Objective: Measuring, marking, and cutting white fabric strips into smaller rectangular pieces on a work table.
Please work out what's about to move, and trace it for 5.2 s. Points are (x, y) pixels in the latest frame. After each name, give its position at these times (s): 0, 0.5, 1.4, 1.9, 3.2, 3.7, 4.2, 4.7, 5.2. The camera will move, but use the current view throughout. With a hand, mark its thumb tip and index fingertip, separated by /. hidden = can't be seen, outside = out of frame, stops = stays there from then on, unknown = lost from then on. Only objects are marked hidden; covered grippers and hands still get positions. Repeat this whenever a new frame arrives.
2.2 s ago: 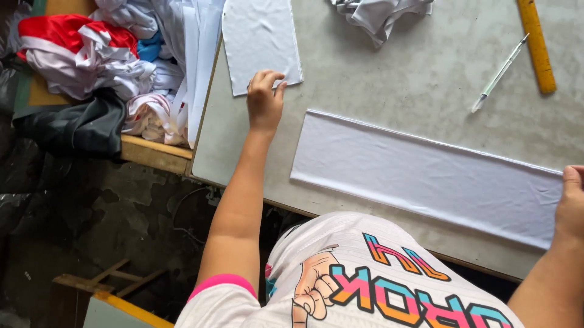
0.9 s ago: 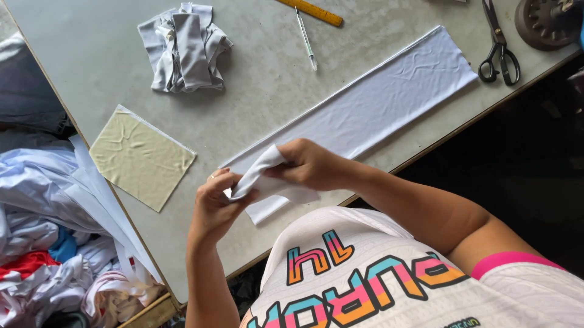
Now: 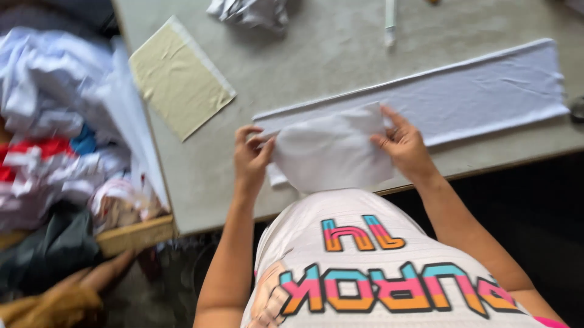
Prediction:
small white rectangular fabric piece: (330, 150) (313, 138) (310, 137) (311, 136) (311, 137) (311, 136) (312, 140) stops
black tailor's scissors: (578, 109) (578, 109) (578, 109) (578, 109) (578, 109) (578, 109) (578, 109) (578, 109) outside
left hand: (272, 140)/(261, 131) (265, 140)/(264, 121) (271, 162)/(263, 150) (277, 186)/(271, 184) (274, 183)/(271, 183) (276, 186)/(271, 185) (285, 168)/(281, 150) (308, 151)/(282, 118) (321, 156)/(300, 121)
right hand: (372, 139)/(379, 107) (359, 129)/(348, 106) (357, 144)/(352, 114) (363, 151)/(356, 128) (365, 155)/(358, 131) (367, 155)/(360, 131) (367, 161)/(359, 137) (457, 131)/(463, 116) (560, 111)/(573, 111)

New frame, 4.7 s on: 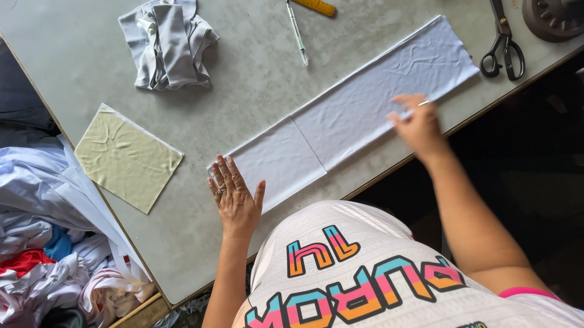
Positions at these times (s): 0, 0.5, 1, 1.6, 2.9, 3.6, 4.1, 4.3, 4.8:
black tailor's scissors: (504, 31) (505, 27) (507, 34) (504, 41) (337, 192) (335, 189) (336, 191) (330, 181) (323, 174)
left hand: (264, 182)/(230, 159) (279, 181)/(249, 156) (281, 174)/(249, 151) (285, 172)/(255, 149) (320, 176)/(289, 128) stops
right hand: (392, 117)/(391, 103) (477, 69)/(487, 65) (498, 68)/(511, 62) (505, 79)/(517, 71) (357, 222)/(363, 235) (351, 219)/(363, 234) (354, 221)/(362, 235) (347, 210)/(358, 223) (340, 201)/(356, 219)

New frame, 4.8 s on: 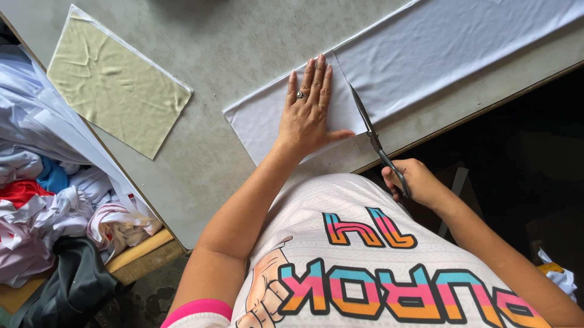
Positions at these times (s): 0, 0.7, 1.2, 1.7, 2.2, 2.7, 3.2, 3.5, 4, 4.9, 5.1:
small white rectangular fabric piece: (295, 117) (294, 117) (294, 118) (293, 118) (257, 117) (245, 125) (257, 132) (259, 135) (259, 138) stops
black tailor's scissors: (374, 138) (369, 122) (363, 109) (360, 102) (361, 159) (337, 216) (340, 222) (339, 220) (338, 221) (330, 220) (336, 223)
left hand: (357, 136)/(329, 68) (356, 140)/(328, 69) (357, 140)/(329, 67) (357, 141)/(328, 68) (282, 126)/(270, 82) (292, 134)/(270, 101) (297, 139)/(281, 108) (296, 137)/(280, 108) (295, 139)/(279, 112) (300, 145)/(282, 118) (299, 147)/(283, 120)
right hand: (379, 167)/(393, 187) (369, 143)/(384, 170) (364, 135)/(381, 161) (359, 128)/(379, 152) (371, 192)/(375, 205) (357, 246)/(357, 253) (371, 241)/(358, 254) (371, 238)/(357, 253) (370, 237)/(358, 254) (362, 234)/(345, 256) (366, 238)/(349, 259)

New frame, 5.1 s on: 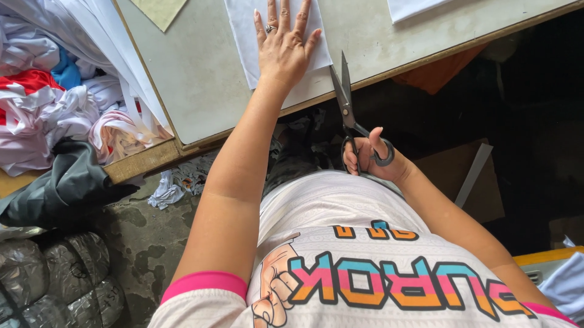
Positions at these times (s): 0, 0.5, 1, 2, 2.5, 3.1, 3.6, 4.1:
small white rectangular fabric piece: (278, 19) (283, 26) (282, 30) (284, 31) (285, 31) (284, 37) (283, 39) (278, 38)
black tailor's scissors: (347, 113) (342, 107) (340, 107) (334, 93) (330, 72) (327, 53) (326, 39) (349, 40)
left hand: (319, 31)/outside (321, 37)/(312, 4) (320, 44)/(310, 9) (325, 56)/(316, 20) (323, 62)/(311, 23) (319, 73)/(311, 33) (312, 80)/(309, 40) (303, 88)/(307, 46)
right hand: (379, 127)/(355, 163) (372, 122)/(346, 158) (368, 127)/(352, 157) (353, 109)/(339, 142) (353, 88)/(331, 126) (356, 66)/(325, 108) (357, 49)/(321, 96) (366, 57)/(344, 96)

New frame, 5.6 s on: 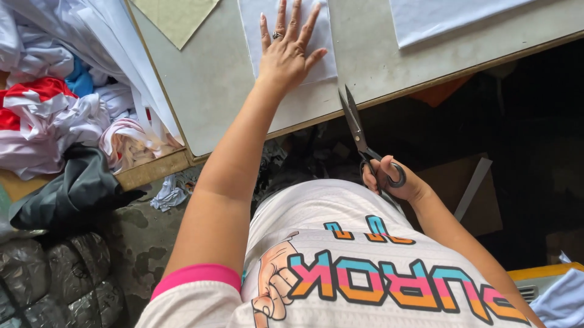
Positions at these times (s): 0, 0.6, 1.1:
black tailor's scissors: (360, 139) (354, 130) (342, 116)
right hand: (390, 157)/(374, 184) (387, 145)/(370, 176) (371, 130)/(346, 163)

